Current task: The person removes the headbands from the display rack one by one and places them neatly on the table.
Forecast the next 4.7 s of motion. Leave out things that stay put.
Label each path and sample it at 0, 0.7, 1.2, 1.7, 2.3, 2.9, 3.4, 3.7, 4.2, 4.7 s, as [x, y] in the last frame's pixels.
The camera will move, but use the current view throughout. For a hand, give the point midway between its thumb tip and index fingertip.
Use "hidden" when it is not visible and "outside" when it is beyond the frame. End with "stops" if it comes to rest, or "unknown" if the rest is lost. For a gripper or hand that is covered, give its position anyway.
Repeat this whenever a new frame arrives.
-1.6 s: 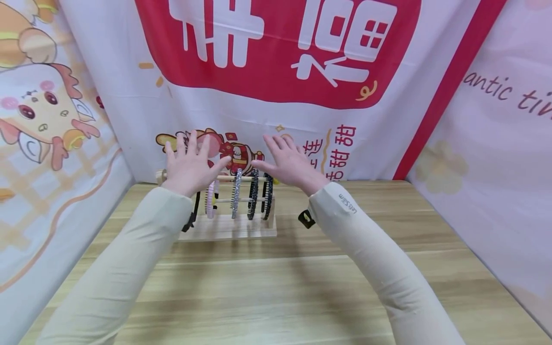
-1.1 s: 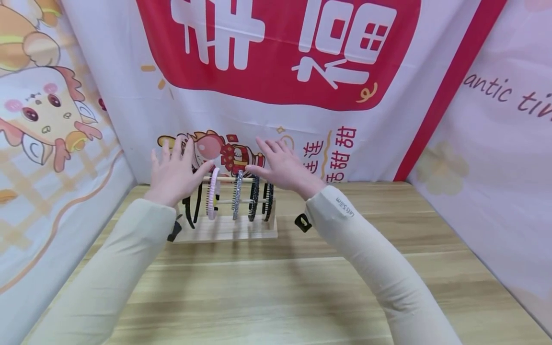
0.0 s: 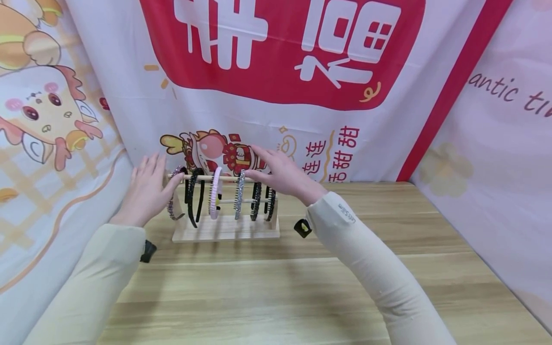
black toothed headband: [270, 200] [270, 200] [272, 198] [272, 196] [278, 183] [285, 170] [300, 156] [317, 151] [333, 166] [326, 186]
right hand: [243, 159] [259, 169] [262, 174] [263, 177] [270, 163] [281, 149] [306, 133] [327, 130] [341, 151] [333, 173]

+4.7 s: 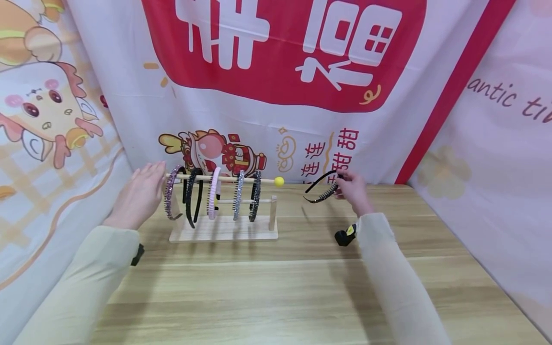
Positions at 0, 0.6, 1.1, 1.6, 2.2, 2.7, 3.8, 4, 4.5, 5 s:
black toothed headband: [324, 187] [315, 200] [307, 204] [305, 208] [300, 209] stops
right hand: [332, 175] [323, 193] [311, 211] [305, 220] [307, 215] [314, 187] [287, 154] [278, 156] [260, 166] [249, 176]

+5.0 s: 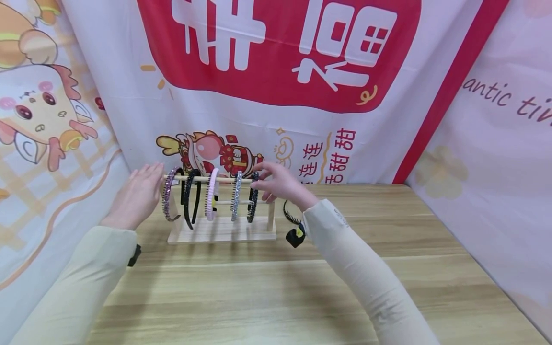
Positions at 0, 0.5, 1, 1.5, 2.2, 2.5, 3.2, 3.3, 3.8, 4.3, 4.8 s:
dark rhinestone toothed headband: [253, 197] [254, 197] [258, 191] [264, 183] [276, 173] [285, 166] [315, 160] [319, 160] [334, 164] [348, 174] [350, 192]
right hand: [246, 178] [245, 180] [250, 173] [260, 163] [275, 153] [287, 147] [321, 142] [326, 142] [342, 147] [357, 164] [359, 184]

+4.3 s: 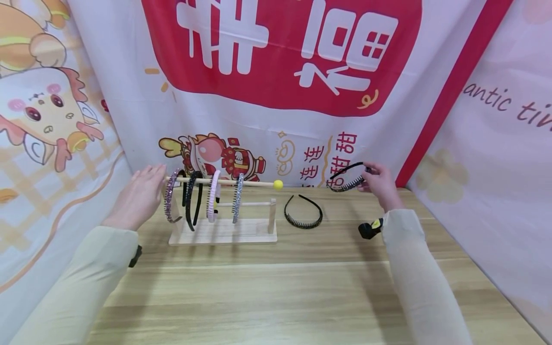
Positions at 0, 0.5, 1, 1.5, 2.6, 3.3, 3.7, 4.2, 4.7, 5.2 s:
dark rhinestone toothed headband: [349, 177] [349, 194] [343, 205] [341, 210] [343, 212] stops
right hand: [358, 167] [360, 187] [353, 204] [348, 221] [347, 223] [340, 189] [323, 170] [299, 155] [269, 157] [242, 171]

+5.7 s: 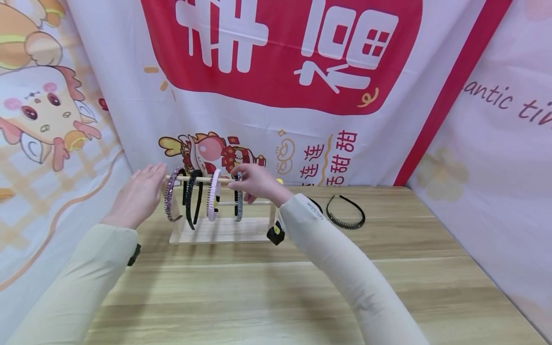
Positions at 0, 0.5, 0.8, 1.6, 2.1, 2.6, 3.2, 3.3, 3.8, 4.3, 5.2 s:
silver rhinestone toothed headband: [238, 197] [240, 193] [243, 187] [253, 174] [273, 166] [291, 162] [316, 158] [321, 158] [345, 161] [360, 169] [384, 195]
right hand: [226, 181] [228, 177] [233, 169] [248, 155] [271, 149] [292, 146] [320, 141] [326, 141] [350, 145] [369, 156] [393, 186]

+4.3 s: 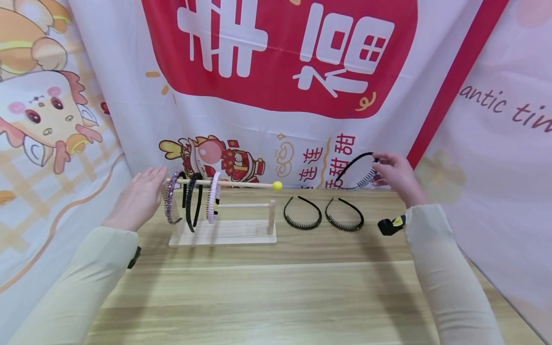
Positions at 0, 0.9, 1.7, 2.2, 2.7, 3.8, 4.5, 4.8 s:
silver rhinestone toothed headband: [358, 172] [382, 197] [388, 213] [386, 215] [381, 215] stops
right hand: [367, 159] [391, 188] [394, 216] [387, 226] [386, 226] [382, 214] [366, 173] [350, 158]

